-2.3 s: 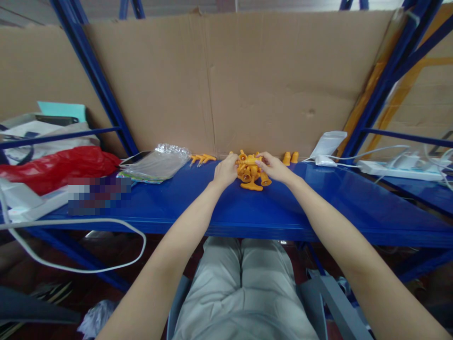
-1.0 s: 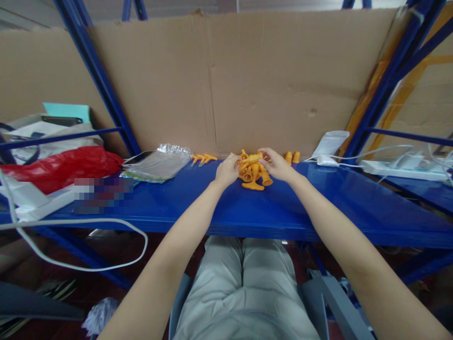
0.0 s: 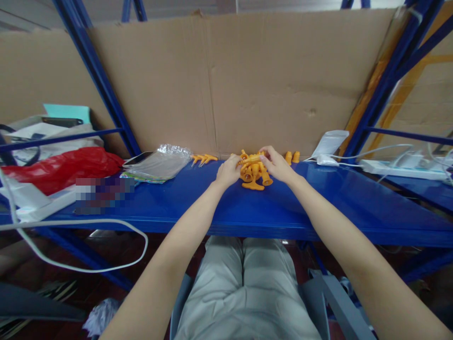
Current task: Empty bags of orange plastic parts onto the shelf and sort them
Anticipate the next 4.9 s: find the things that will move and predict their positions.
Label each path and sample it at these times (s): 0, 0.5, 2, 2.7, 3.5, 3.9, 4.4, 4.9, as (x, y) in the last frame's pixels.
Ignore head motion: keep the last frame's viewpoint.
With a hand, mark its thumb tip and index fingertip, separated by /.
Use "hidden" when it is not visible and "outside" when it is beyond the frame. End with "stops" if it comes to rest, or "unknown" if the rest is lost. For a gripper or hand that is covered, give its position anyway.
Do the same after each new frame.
orange cone-shaped plastic cap: hidden hidden (267, 156) (304, 154) (298, 159) stops
left hand: (239, 165)/(244, 163) (239, 166)/(244, 164) (248, 172)/(250, 169) (245, 172)/(245, 173) stops
right hand: (259, 155)/(257, 152) (263, 163)/(258, 154) (271, 158)/(262, 154) (299, 159)/(303, 158) (294, 165)/(295, 163) (293, 168)/(293, 162) (291, 167)/(291, 164) (294, 161)/(291, 159)

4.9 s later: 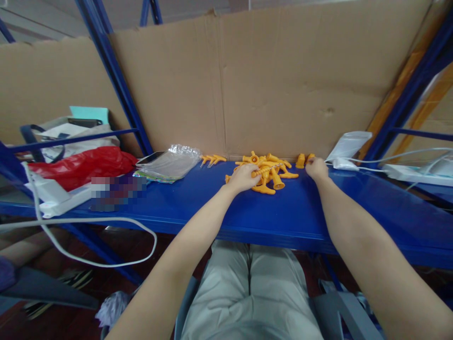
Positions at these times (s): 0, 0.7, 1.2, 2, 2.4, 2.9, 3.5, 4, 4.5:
small orange T-handle part: hidden (255, 163) (257, 148) (270, 150) (259, 155) (255, 153) (230, 144) (210, 157) (209, 157)
left hand: (257, 175)/(258, 176) (249, 169)/(257, 159) (250, 161)/(250, 146) (260, 173)/(259, 177) (258, 167)/(256, 170) (255, 163)/(254, 166) (230, 154)/(231, 155) (216, 163)/(217, 166) (217, 162)/(218, 164)
right hand: (308, 164)/(304, 161) (251, 174)/(260, 177) (251, 167)/(263, 170) (256, 160)/(262, 170) (264, 162)/(263, 161) (269, 169)/(268, 159) stops

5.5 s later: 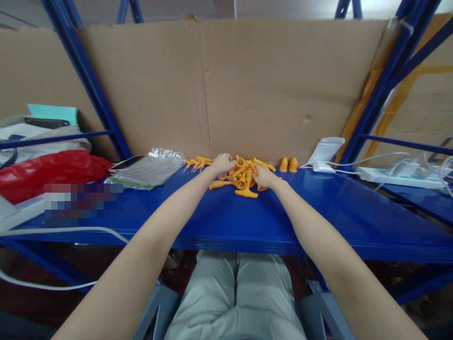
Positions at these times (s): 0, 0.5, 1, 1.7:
orange T-handle part with flared socket: (229, 167) (225, 147) (232, 165) (232, 152)
left hand: (234, 163)/(232, 164) (224, 138)/(220, 145) (236, 161)/(232, 164) (233, 166)/(238, 166)
right hand: (253, 172)/(253, 164) (254, 173)/(254, 166) (234, 158)/(234, 174) (237, 163)/(239, 165)

